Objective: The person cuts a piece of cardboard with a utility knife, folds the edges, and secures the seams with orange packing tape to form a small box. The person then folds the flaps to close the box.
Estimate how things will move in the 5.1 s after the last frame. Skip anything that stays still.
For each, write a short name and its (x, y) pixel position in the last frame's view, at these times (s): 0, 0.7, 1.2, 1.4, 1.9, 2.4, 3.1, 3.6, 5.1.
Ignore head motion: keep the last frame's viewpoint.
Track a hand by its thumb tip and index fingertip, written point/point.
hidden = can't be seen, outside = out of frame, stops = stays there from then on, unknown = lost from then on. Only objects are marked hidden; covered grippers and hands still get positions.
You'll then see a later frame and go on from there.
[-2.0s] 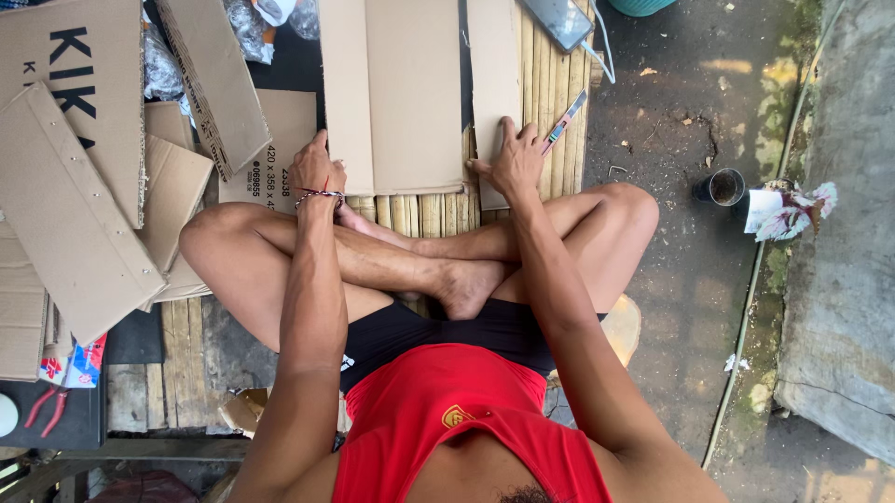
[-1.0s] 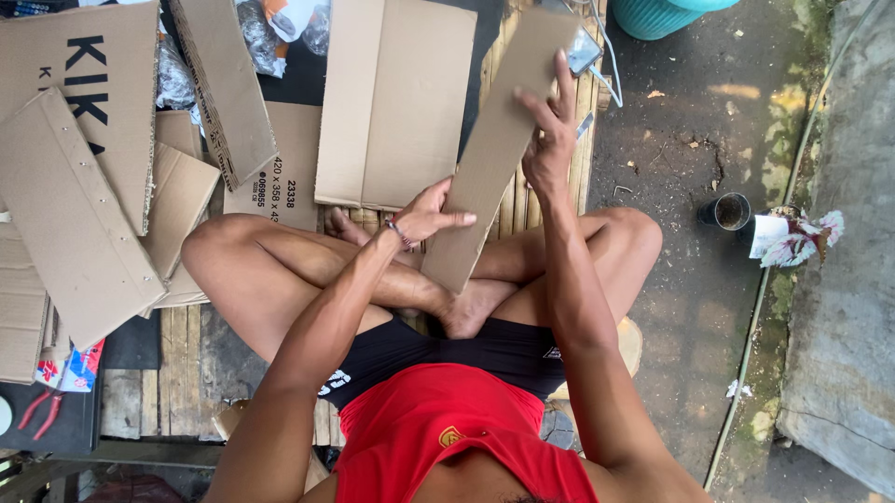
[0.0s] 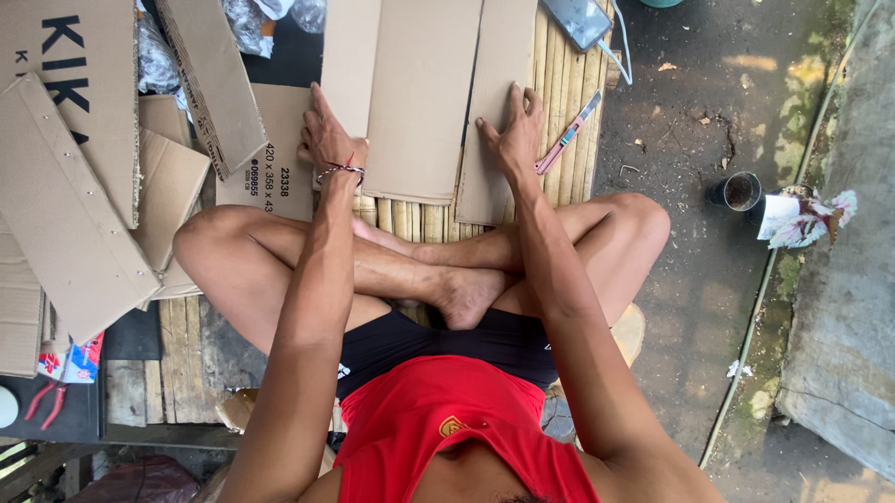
narrow plain cardboard strip: (498, 101) (493, 127) (496, 112) (496, 115) (496, 122) (500, 111) (495, 127) (497, 112) (489, 120)
wide cardboard panel with side flap: (399, 91) (401, 120) (399, 108) (399, 112) (400, 119) (397, 113) (394, 124) (397, 109) (387, 118)
left hand: (365, 145)/(308, 83) (359, 149)/(314, 81) (358, 159)/(312, 93) (359, 156)/(311, 90) (356, 158)/(314, 95) (462, 166)/(441, 115) (462, 169)/(440, 118) (460, 171)/(449, 123) (450, 158)/(425, 114)
right hand: (478, 122)/(517, 80) (475, 103)/(519, 72) (476, 102)/(519, 71) (466, 113)/(518, 75) (461, 117)/(512, 73) (461, 119)/(509, 76) (467, 131)/(501, 88) (466, 110)/(480, 70) (464, 103)/(468, 72)

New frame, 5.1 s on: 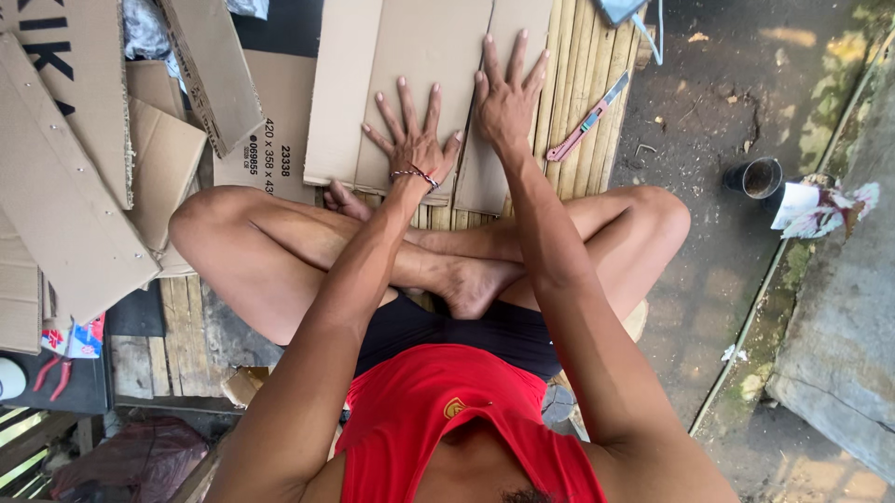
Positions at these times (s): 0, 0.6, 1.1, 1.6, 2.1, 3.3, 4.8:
pink and blue utility knife: (589, 119) (589, 119) (589, 119) (589, 119) (589, 119) (591, 108) outside
left hand: (462, 133)/(436, 84) (471, 148)/(442, 87) (470, 150)/(446, 89) (468, 151)/(442, 89) (467, 157)/(450, 92) (468, 153)/(479, 74) (465, 150)/(484, 82)
right hand: (479, 73)/(486, 37) (483, 76)/(487, 31) (491, 110)/(491, 43) (484, 102)/(488, 39) (492, 105)/(490, 44) (574, 120)/(596, 124) outside

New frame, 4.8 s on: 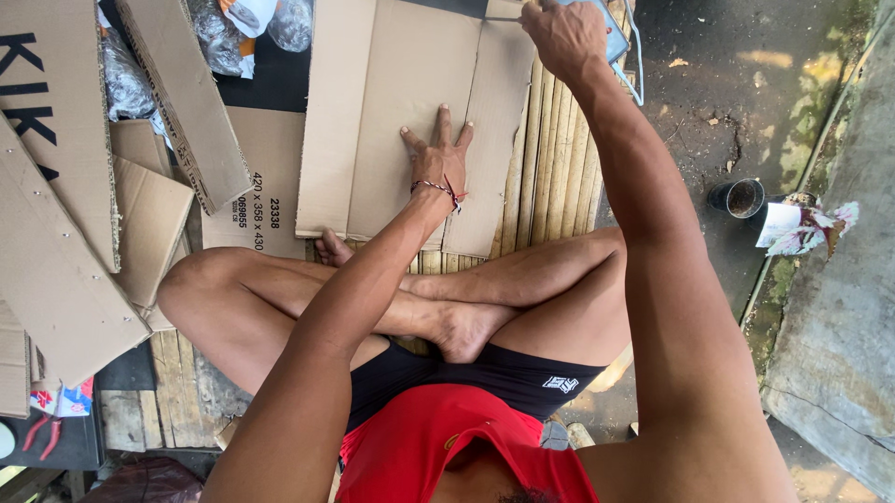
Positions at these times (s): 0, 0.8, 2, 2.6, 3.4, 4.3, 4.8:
narrow plain cardboard strip: (491, 129) (491, 129) (494, 117) (548, 128) (501, 173) (594, 117) (600, 171)
pink and blue utility knife: (536, 20) (554, 28) (577, 131) (571, 127) hidden (385, 127) (452, 178)
left hand: (452, 185)/(468, 119) (455, 185)/(467, 117) (503, 174)/(482, 124) (487, 209)/(498, 172) (453, 165)/(478, 153) (396, 131)/(409, 129) (457, 171)/(467, 174)
right hand: (520, 17)/(534, 16) (553, 20)/(552, 1) (568, 142)/(574, 119) (528, 125)/(527, 116) (533, 152)/(501, 142) (521, 91)/(521, 84) (538, 132)/(555, 128)

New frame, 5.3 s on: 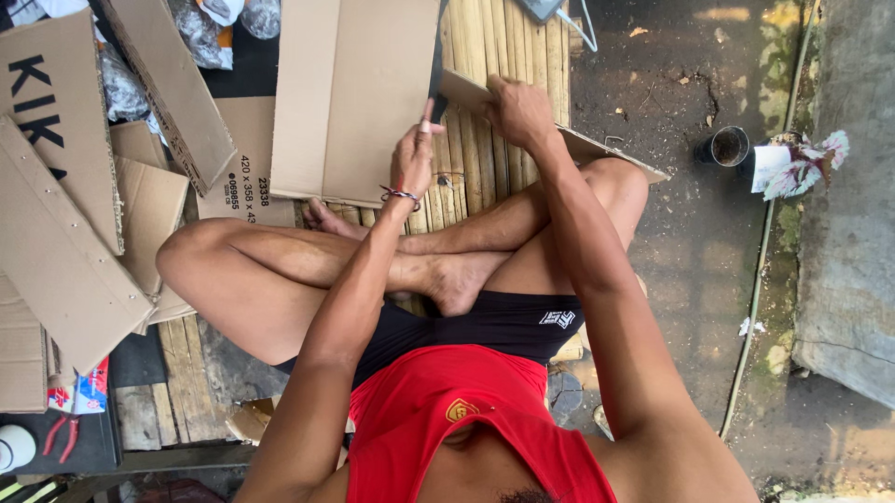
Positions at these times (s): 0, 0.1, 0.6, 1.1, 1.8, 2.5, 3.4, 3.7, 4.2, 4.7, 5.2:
narrow plain cardboard strip: (551, 130) (548, 125) (502, 93) (505, 95) (504, 98) (502, 100) (504, 99) (505, 104) (503, 105) (503, 114) (503, 104)
pink and blue utility knife: (424, 126) (406, 111) (382, 107) (389, 110) (390, 109) (394, 108) (394, 100) (395, 116) (395, 118) (397, 116) (394, 138)
left hand: (424, 121)/(442, 132) (405, 122)/(425, 130) (377, 114)/(393, 133) (389, 118)/(400, 136) (388, 120)/(400, 138) (392, 121)/(395, 143) (396, 109)/(395, 134) (397, 127)/(397, 150) (397, 125)/(398, 151) (401, 112)/(405, 143) (398, 135)/(397, 160)
right hand: (491, 105)/(500, 97) (478, 98)/(492, 97) (413, 87)/(435, 85) (409, 87)/(438, 89) (411, 89)/(436, 91) (412, 91)/(431, 91) (414, 93)/(430, 90) (419, 97)/(431, 95) (417, 100)/(428, 101) (421, 101)/(430, 105) (416, 94)/(426, 97)

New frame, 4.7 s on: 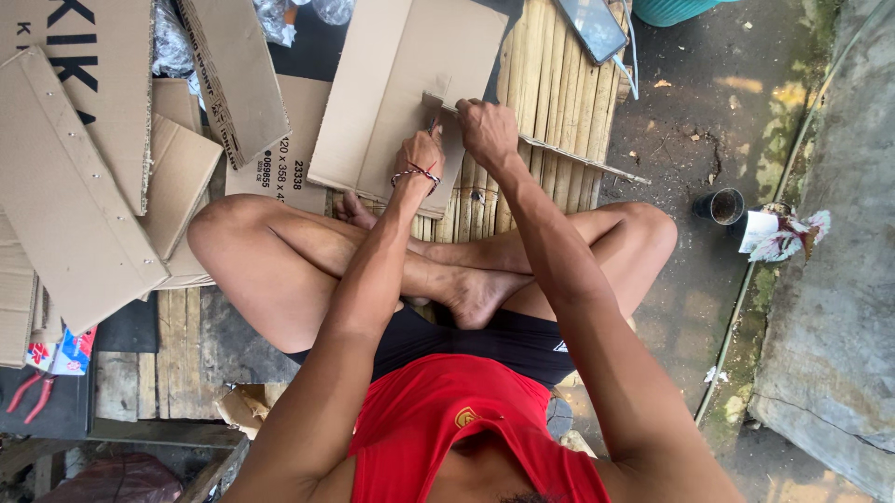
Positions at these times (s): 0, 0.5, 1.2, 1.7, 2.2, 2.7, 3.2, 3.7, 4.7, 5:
narrow plain cardboard strip: (537, 142) (540, 133) (539, 136) (563, 166) (585, 138) (694, 190) (704, 154) (602, 147) (575, 142) (577, 134)
pink and blue utility knife: (435, 124) (427, 144) (427, 152) (431, 153) (436, 157) (420, 116) (441, 79) (456, 90) (160, 102) (68, 219)
left hand: (441, 122)/(436, 151) (433, 143)/(425, 166) (432, 159)/(423, 179) (434, 174)/(414, 174) (432, 188)/(419, 179) (422, 145)/(408, 151) (436, 105)/(423, 86) (450, 110)/(436, 90) (188, 124)/(176, 118) (113, 252)/(92, 250)
right hand: (461, 114)/(468, 119) (458, 107)/(467, 111) (460, 101)/(467, 104) (483, 129)/(483, 122) (564, 134)/(564, 114) (726, 220)/(712, 207) (697, 181)/(685, 168) (632, 154)/(619, 151) (592, 143)/(593, 137) (595, 134)/(601, 125)

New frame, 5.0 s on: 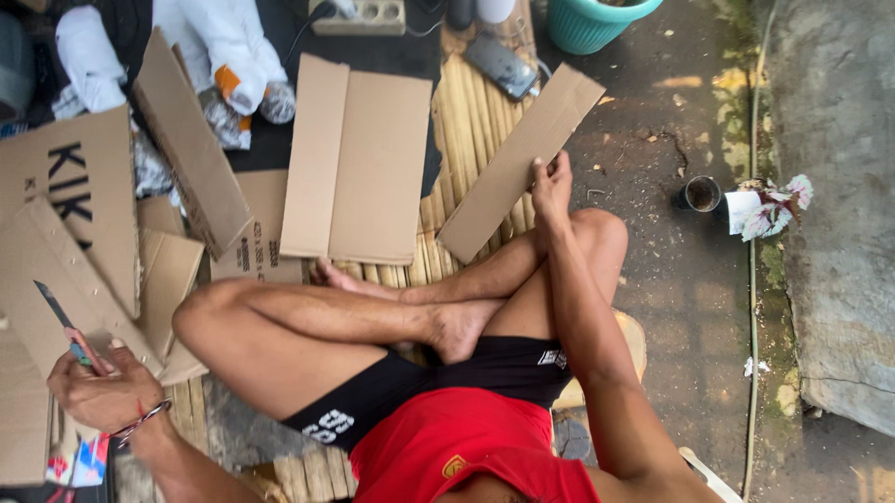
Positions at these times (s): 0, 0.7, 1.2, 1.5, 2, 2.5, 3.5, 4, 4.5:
narrow plain cardboard strip: (522, 162) (465, 154) (460, 169) (461, 169) (458, 169) stops
pink and blue utility knife: (77, 340) (155, 368) (170, 386) (172, 404) hidden hidden hidden hidden hidden
left hand: (119, 362)/(100, 364) (186, 386)/(178, 395) (197, 385)/(192, 394) (208, 401)/(179, 397) (248, 402)/(238, 411) (316, 220)/(289, 202) (338, 202)/(284, 163) stops
right hand: (537, 158)/(541, 148) (479, 130)/(501, 101) (474, 160)/(486, 126) (474, 161)/(486, 128) (460, 166)/(484, 134) (449, 173)/(479, 138) (433, 197)/(479, 148) stops

